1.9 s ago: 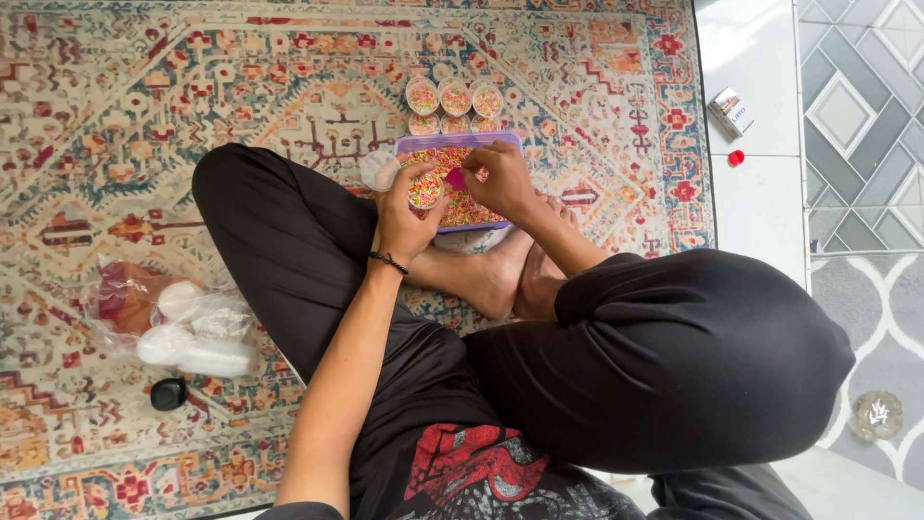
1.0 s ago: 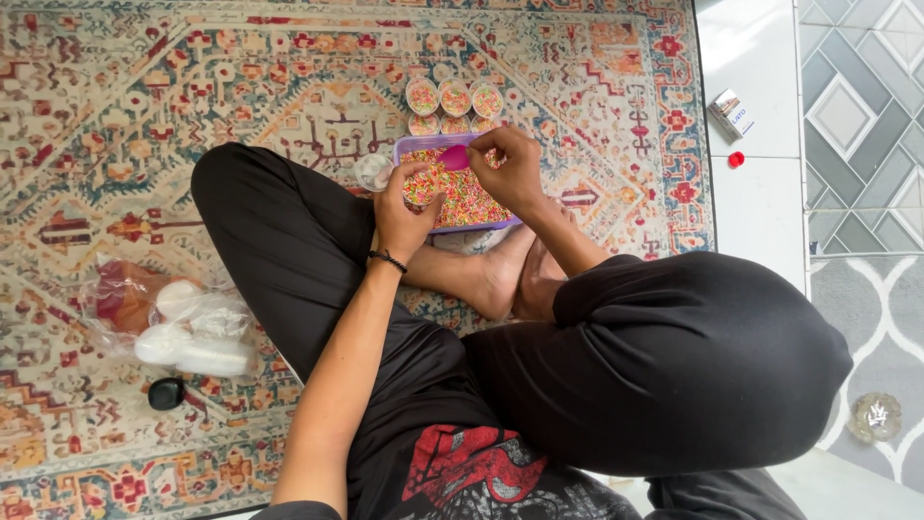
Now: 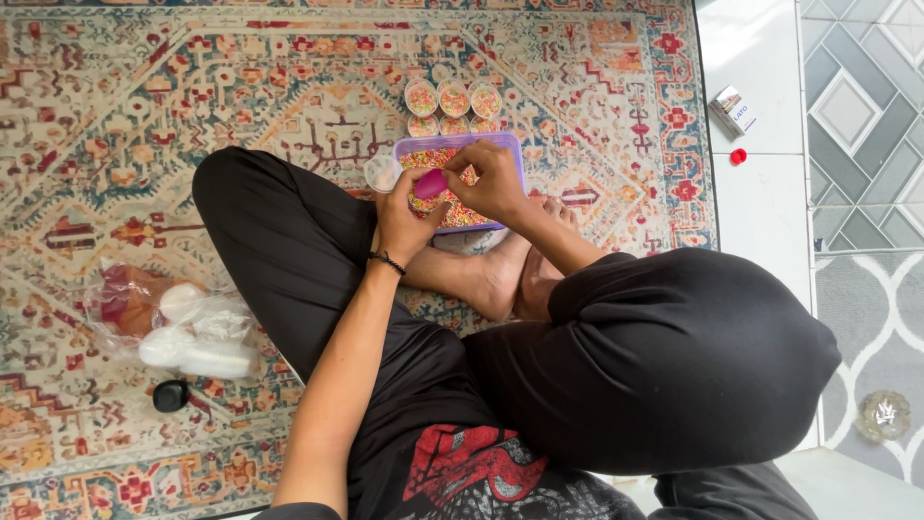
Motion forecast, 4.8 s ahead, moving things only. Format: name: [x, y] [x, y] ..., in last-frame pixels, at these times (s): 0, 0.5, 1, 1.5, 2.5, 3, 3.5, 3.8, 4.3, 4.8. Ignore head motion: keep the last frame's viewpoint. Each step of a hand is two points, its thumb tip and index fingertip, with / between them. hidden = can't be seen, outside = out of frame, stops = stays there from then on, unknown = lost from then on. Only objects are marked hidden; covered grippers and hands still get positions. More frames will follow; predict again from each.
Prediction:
small magenta plastic scoop: [430, 183] [428, 186] [443, 163] [456, 169] [440, 168] [436, 183] [441, 162] [437, 181] stops
right hand: [446, 173]/[446, 167] [444, 177]/[441, 169] [457, 159]/[457, 154] [462, 163]/[463, 159] [456, 160]/[458, 154] [449, 175]/[448, 167] [457, 156]/[458, 152] [450, 173]/[449, 167] stops

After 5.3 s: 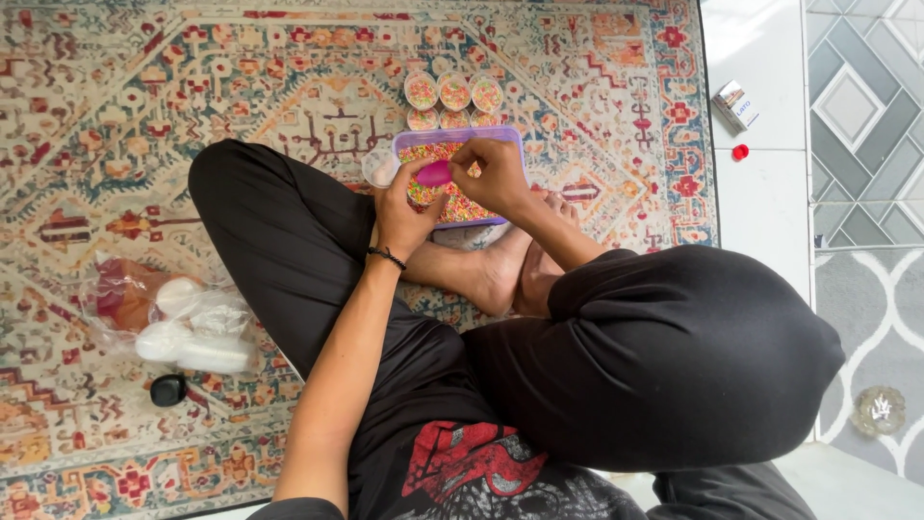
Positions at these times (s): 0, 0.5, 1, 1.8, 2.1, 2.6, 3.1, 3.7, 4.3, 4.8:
small magenta plastic scoop: [435, 173] [462, 154] [464, 155] [464, 157] [463, 158] [461, 162] hidden hidden hidden [464, 157]
left hand: [451, 190]/[435, 157] [452, 191]/[436, 160] [452, 191]/[430, 152] [452, 184]/[415, 140] [460, 193]/[429, 146] [445, 195]/[421, 152] [456, 207]/[424, 151] [458, 199]/[411, 146] [464, 194]/[432, 164] [461, 194]/[433, 184]
right hand: [448, 168]/[449, 162] [476, 151]/[479, 146] [477, 152]/[480, 149] [476, 156]/[479, 152] [476, 155]/[479, 153] [471, 159]/[477, 156] [433, 163]/[426, 140] [440, 161]/[443, 149] [456, 178]/[450, 169] [450, 185]/[447, 161]

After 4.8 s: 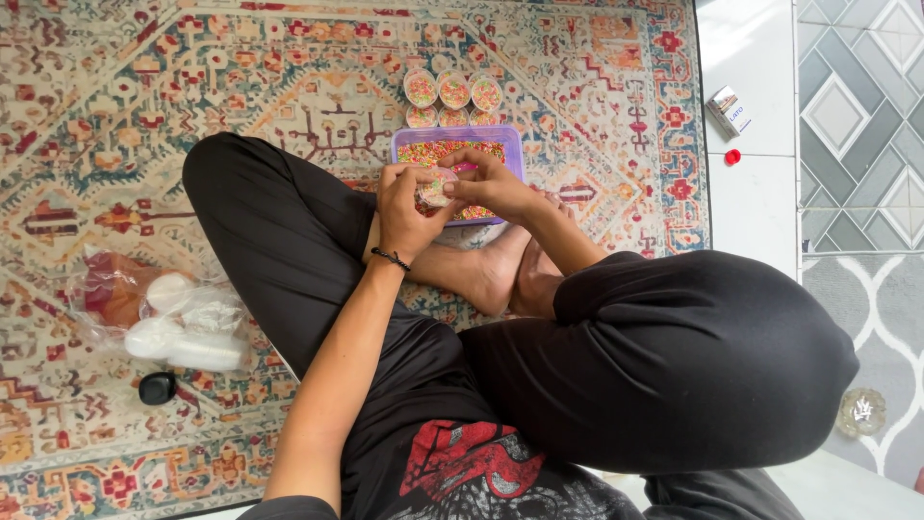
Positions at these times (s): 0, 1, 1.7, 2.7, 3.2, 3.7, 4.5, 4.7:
small clear plastic cup with hinged lid: [435, 188] [447, 181] [450, 183] [459, 192] [458, 192] [449, 181] stops
left hand: [457, 197]/[431, 186] [458, 200]/[441, 182] [456, 198]/[444, 180] [463, 205]/[452, 191] [462, 206]/[451, 190] [453, 196]/[442, 181] [459, 195]/[448, 187] [457, 192]/[449, 186]
right hand: [447, 188]/[444, 164] [457, 178]/[454, 168] [456, 177]/[452, 168] [457, 169]/[458, 184] [456, 169]/[455, 183] [456, 188]/[453, 181] [453, 202]/[451, 183] [450, 202]/[449, 183]

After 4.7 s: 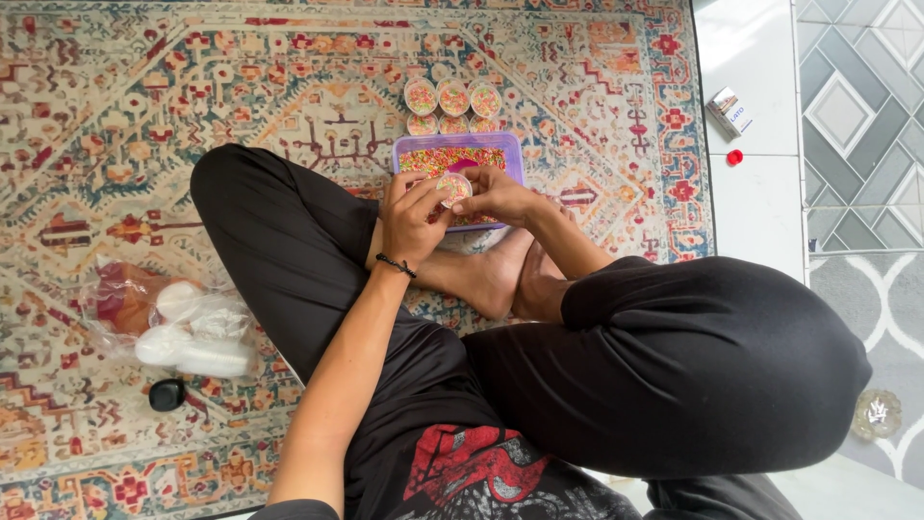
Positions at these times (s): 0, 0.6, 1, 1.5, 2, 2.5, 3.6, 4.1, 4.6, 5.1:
small clear plastic cup with hinged lid: [453, 191] [464, 195] [466, 195] [466, 194] [470, 189] [470, 188] [471, 180] [469, 180] [461, 187] [459, 185]
left hand: [457, 201]/[448, 195] [461, 208]/[459, 195] [463, 208]/[462, 199] [470, 210]/[469, 195] [464, 209]/[468, 187] [463, 202]/[460, 190] [464, 208]/[468, 186] [464, 206]/[465, 190] [468, 205]/[455, 192] [459, 201]/[453, 195]
right hand: [451, 211]/[449, 191] [453, 217]/[453, 206] [450, 218]/[449, 203] [450, 216]/[450, 200] [447, 205]/[448, 192] [467, 166]/[464, 186] [473, 152]/[453, 157] [470, 155]/[454, 165] [466, 166]/[463, 173] [461, 194]/[455, 175]

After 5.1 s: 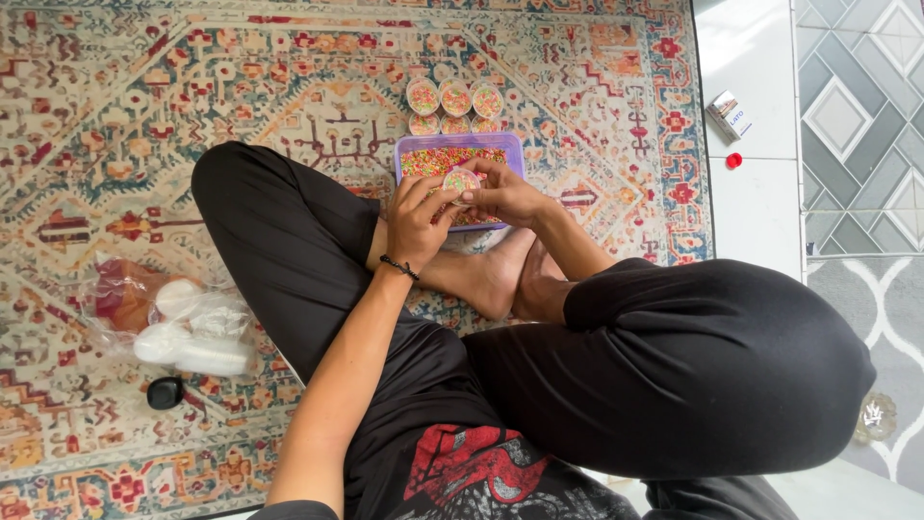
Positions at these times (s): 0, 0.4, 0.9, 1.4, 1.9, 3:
right hand: [463, 194]/[457, 175] [463, 199]/[456, 172] [461, 196]/[455, 169] [462, 189]/[456, 169] [462, 182]/[455, 169] [467, 172]/[455, 171]

